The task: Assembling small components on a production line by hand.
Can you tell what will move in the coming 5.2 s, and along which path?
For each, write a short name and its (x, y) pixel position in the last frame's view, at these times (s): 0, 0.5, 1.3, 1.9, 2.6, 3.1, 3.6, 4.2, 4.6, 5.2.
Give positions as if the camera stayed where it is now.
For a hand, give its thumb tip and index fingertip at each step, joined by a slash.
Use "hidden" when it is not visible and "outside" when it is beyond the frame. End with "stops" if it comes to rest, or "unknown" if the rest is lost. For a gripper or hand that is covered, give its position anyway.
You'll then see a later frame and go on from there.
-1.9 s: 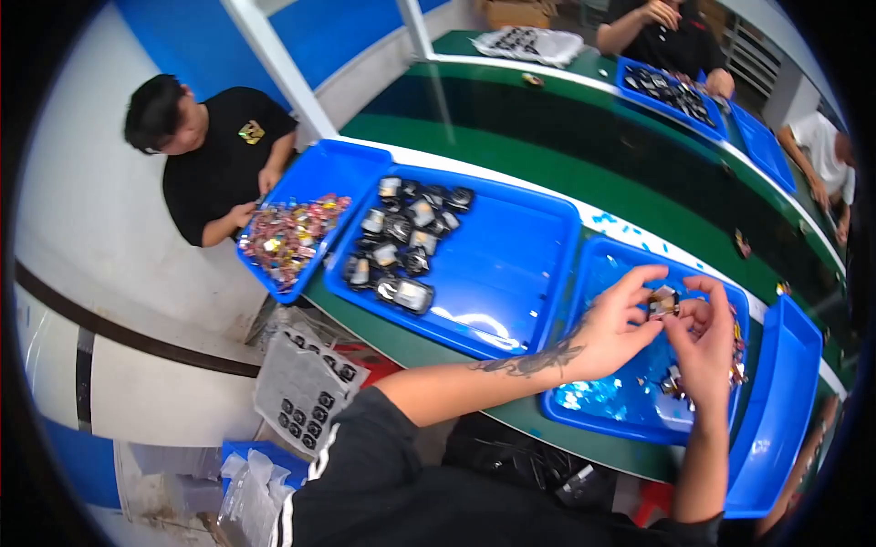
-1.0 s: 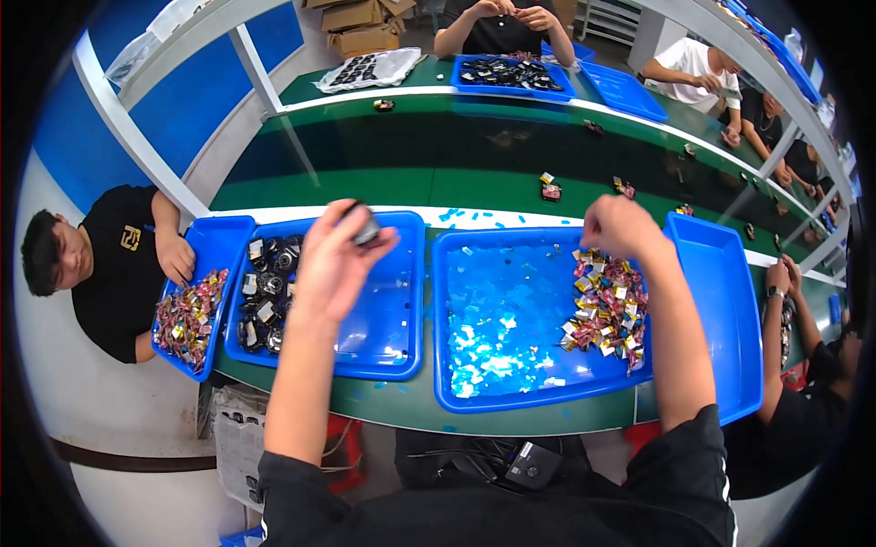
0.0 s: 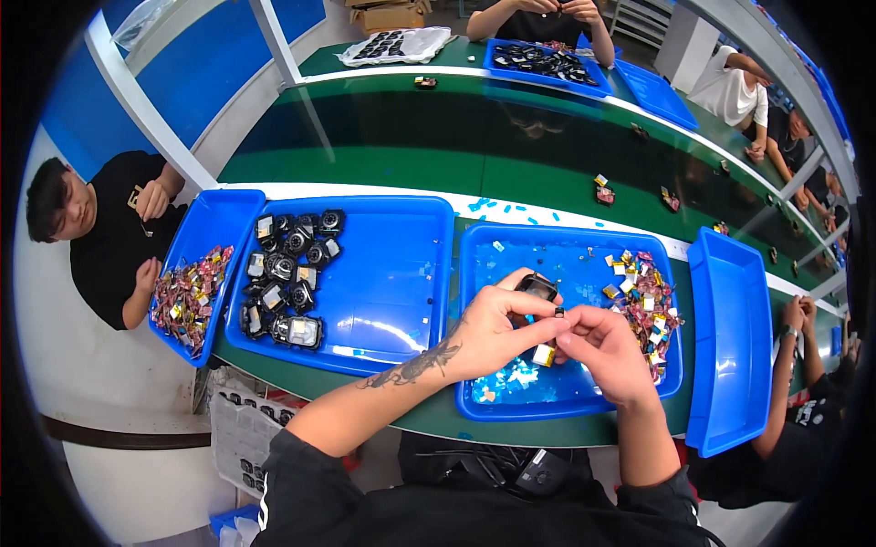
black watch case: (537, 289) (528, 286) (511, 267) (519, 281) (553, 291) (542, 293) (555, 296) (564, 286) (556, 296) (564, 319)
red circuit board with wired battery: (552, 343) (570, 325) (550, 295) (538, 305) (574, 298) (542, 322) (556, 326) (556, 324) (569, 328) (571, 327)
left hand: (562, 332)/(564, 319) (552, 337)/(547, 321) (534, 312)/(538, 295) (505, 288)/(511, 271) (541, 322)/(548, 280) (544, 332)/(559, 287) (544, 336)/(559, 291) (532, 301)/(541, 252) (532, 326)/(550, 301) (522, 340)/(534, 327)
right hand: (556, 338)/(550, 333) (568, 321)/(569, 323) (572, 300)/(571, 283) (521, 327)/(520, 314) (579, 322)/(583, 303) (563, 317)/(566, 311) (562, 322)/(568, 319) (554, 347)/(559, 327) (564, 346)/(568, 336) (557, 337)/(564, 329)

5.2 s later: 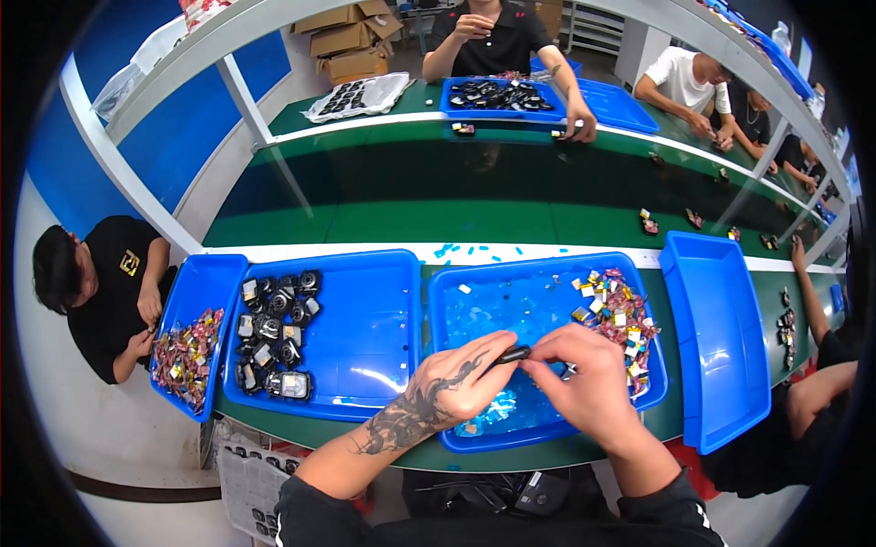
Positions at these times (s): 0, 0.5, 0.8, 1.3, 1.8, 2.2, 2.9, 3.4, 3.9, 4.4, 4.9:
black watch case: (513, 354) (515, 350) (518, 354) (483, 356) (430, 360) (409, 356) (544, 225) (563, 228) stops
red circuit board with wired battery: (509, 366) (525, 363) (524, 370) (482, 374) (434, 376) (411, 369) (541, 226) (564, 229) stops
black watch case: hidden hidden hidden hidden hidden hidden hidden (397, 265) (482, 294) (479, 310) (515, 336)
red circuit board with wired battery: hidden hidden hidden hidden hidden hidden hidden hidden (604, 320) (615, 331) (548, 366)
left hand: (500, 371)/(508, 358) (499, 361)/(511, 345) (520, 358)/(524, 353) (526, 366)/(528, 350) (528, 363)/(530, 317) (524, 355)/(519, 312) (310, 329)/(301, 305) (391, 252)/(393, 243) (491, 312)/(482, 269) (480, 317)/(502, 300) (538, 382)/(539, 365)
right hand: (533, 364)/(538, 357) (527, 350)/(532, 347) (548, 353)/(550, 354) (541, 360)/(554, 337) (539, 353)/(554, 327) (534, 347)/(549, 316) (552, 220)/(560, 202) (597, 292)/(591, 285) (612, 326)/(608, 315) (616, 331)/(620, 307) (553, 359)/(558, 341)

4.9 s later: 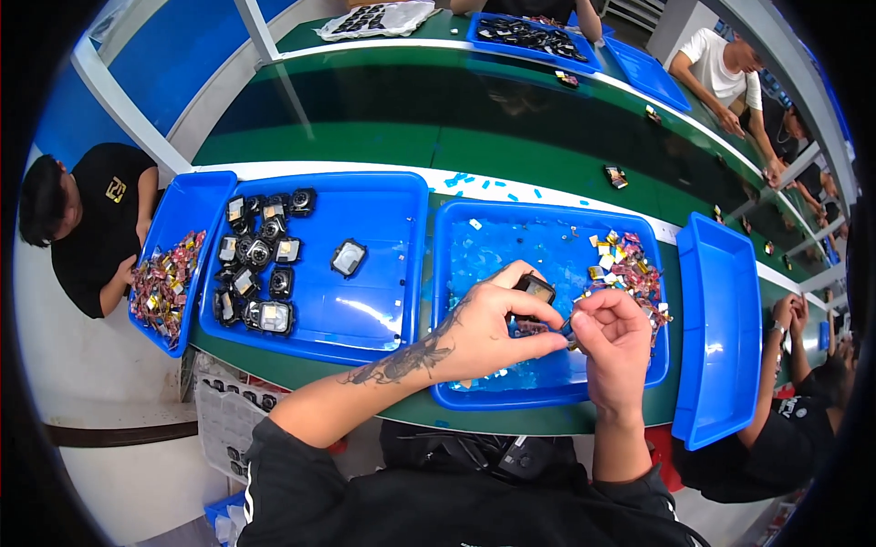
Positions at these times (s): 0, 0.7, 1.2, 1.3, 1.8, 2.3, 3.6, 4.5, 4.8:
black watch case: (534, 290) (527, 295) (528, 309) (535, 313) (564, 285) (572, 291) (564, 293) (559, 275) (557, 276)
red circuit board with wired battery: (565, 330) (555, 324) (554, 337) (570, 336) (559, 320) (603, 326) (574, 330) (571, 296) (558, 292)
left hand: (553, 346)/(556, 327) (551, 336)/(548, 322) (551, 344)/(549, 334) (551, 340)/(563, 321) (541, 310)/(555, 260) (543, 316)/(563, 268) (542, 322)/(558, 303) (539, 318)/(554, 280) (538, 316)/(553, 279)
right hand: (571, 323)/(580, 304) (568, 316)/(575, 314) (561, 330)/(554, 313) (567, 330)/(568, 315) (556, 304)/(559, 288) (558, 308)/(564, 302) (565, 327)/(570, 317) (570, 303)/(586, 292) (561, 303)/(580, 291)

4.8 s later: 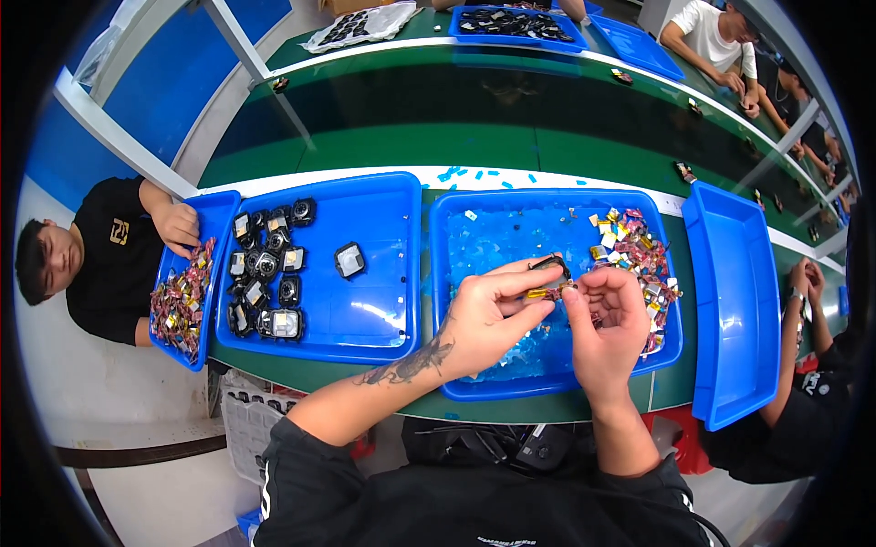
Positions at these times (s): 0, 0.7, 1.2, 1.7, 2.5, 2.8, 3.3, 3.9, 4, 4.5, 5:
black watch case: (550, 272) (544, 173) (591, 149) stops
red circuit board with wired battery: (552, 290) (540, 177) (587, 146) stops
black watch case: (350, 260) (359, 246) (367, 233) (467, 225) (505, 261) (504, 269) (496, 274) (490, 263) (500, 283) (525, 266) (534, 265)
red circuit board with wired battery: hidden hidden hidden (647, 218) (555, 296) (541, 288) (535, 293) (535, 279) (536, 308) (527, 314) (540, 313)
left hand: (544, 307)/(557, 268) (424, 261)/(426, 224) (377, 229)/(377, 202) (475, 224)/(475, 199) (538, 300)/(534, 286) (534, 299)/(530, 287) (527, 302)/(527, 289) (535, 293)/(536, 288) (534, 302)/(539, 299) (517, 287)/(528, 238) (522, 290)/(538, 253)
right hand: (567, 292)/(586, 279) (564, 178)/(568, 145) (615, 134)/(615, 128) (637, 208)/(638, 201) (552, 281)/(557, 274) (552, 286)/(553, 281) (548, 291)/(549, 285) (572, 285)/(563, 258) (555, 296)/(541, 275) (542, 286)/(539, 275) (542, 284)/(543, 275)

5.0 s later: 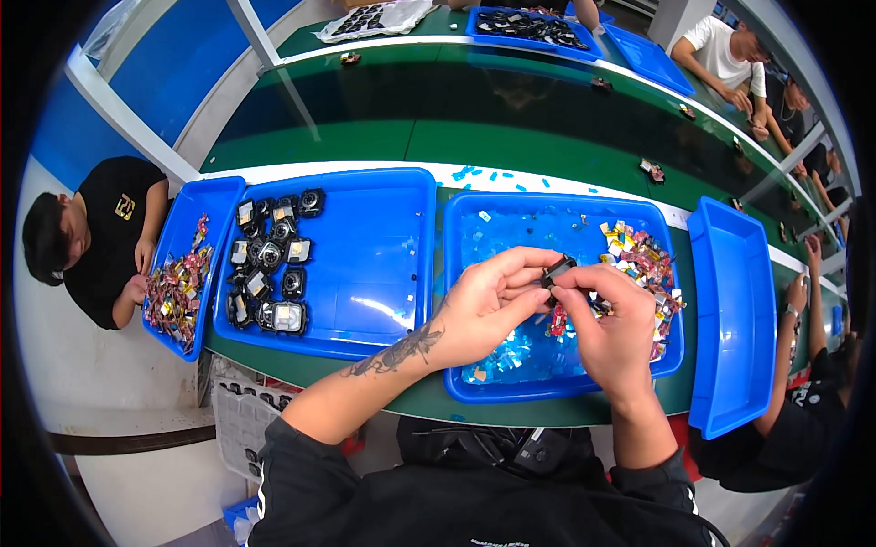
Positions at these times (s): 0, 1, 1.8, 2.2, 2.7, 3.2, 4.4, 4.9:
black watch case: (557, 272) (555, 265) (562, 309) (554, 308) (547, 294) (549, 294) (544, 282) hidden
red circuit board with wired battery: (558, 320) (562, 304) (564, 339) (568, 335) (548, 297) (549, 298) (534, 300) (545, 305)
left hand: (541, 296)/(558, 260) (539, 283)/(557, 243) (550, 340)/(566, 322) (550, 341)/(564, 324) (550, 310)/(554, 304) (554, 308)/(559, 302) (562, 302)/(575, 289) (566, 308)/(579, 293)
right hand: (561, 291)/(564, 282) (573, 316)/(588, 289) (579, 339)/(581, 325) (580, 325)/(584, 319) (609, 300)/(603, 292) (566, 310)/(568, 299) (598, 326)/(602, 322) (586, 300)/(589, 296)

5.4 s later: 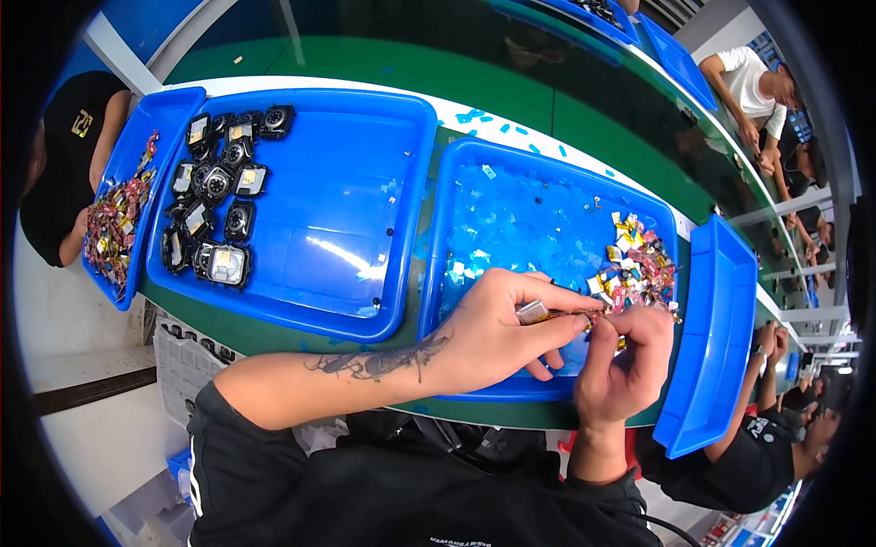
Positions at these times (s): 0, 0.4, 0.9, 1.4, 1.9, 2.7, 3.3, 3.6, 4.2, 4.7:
black watch case: hidden hidden (554, 293) (561, 318) (559, 305) (555, 292) (568, 288) (568, 289) (566, 282) (548, 221)
red circuit board with wired battery: (554, 313) (552, 315) (551, 323) (566, 356) (555, 336) (553, 317) (558, 296) (552, 304) (547, 293) (528, 229)
left hand: (583, 325)/(595, 307) (576, 327)/(589, 307) (565, 334)/(582, 310) (553, 350)/(591, 339) (558, 345)/(587, 328) (560, 328)/(577, 309) (552, 318)/(570, 247) (553, 317)/(574, 245) (556, 312)/(565, 255) (541, 246)/(528, 176)
right hand: (598, 317)/(609, 318) (595, 314)/(606, 314) (586, 317)/(600, 314) (587, 348)/(606, 333) (589, 343)/(598, 319) (575, 332)/(593, 318) (579, 310)/(605, 285) (578, 315)/(607, 281) (565, 315)/(596, 264) (553, 244)/(569, 196)

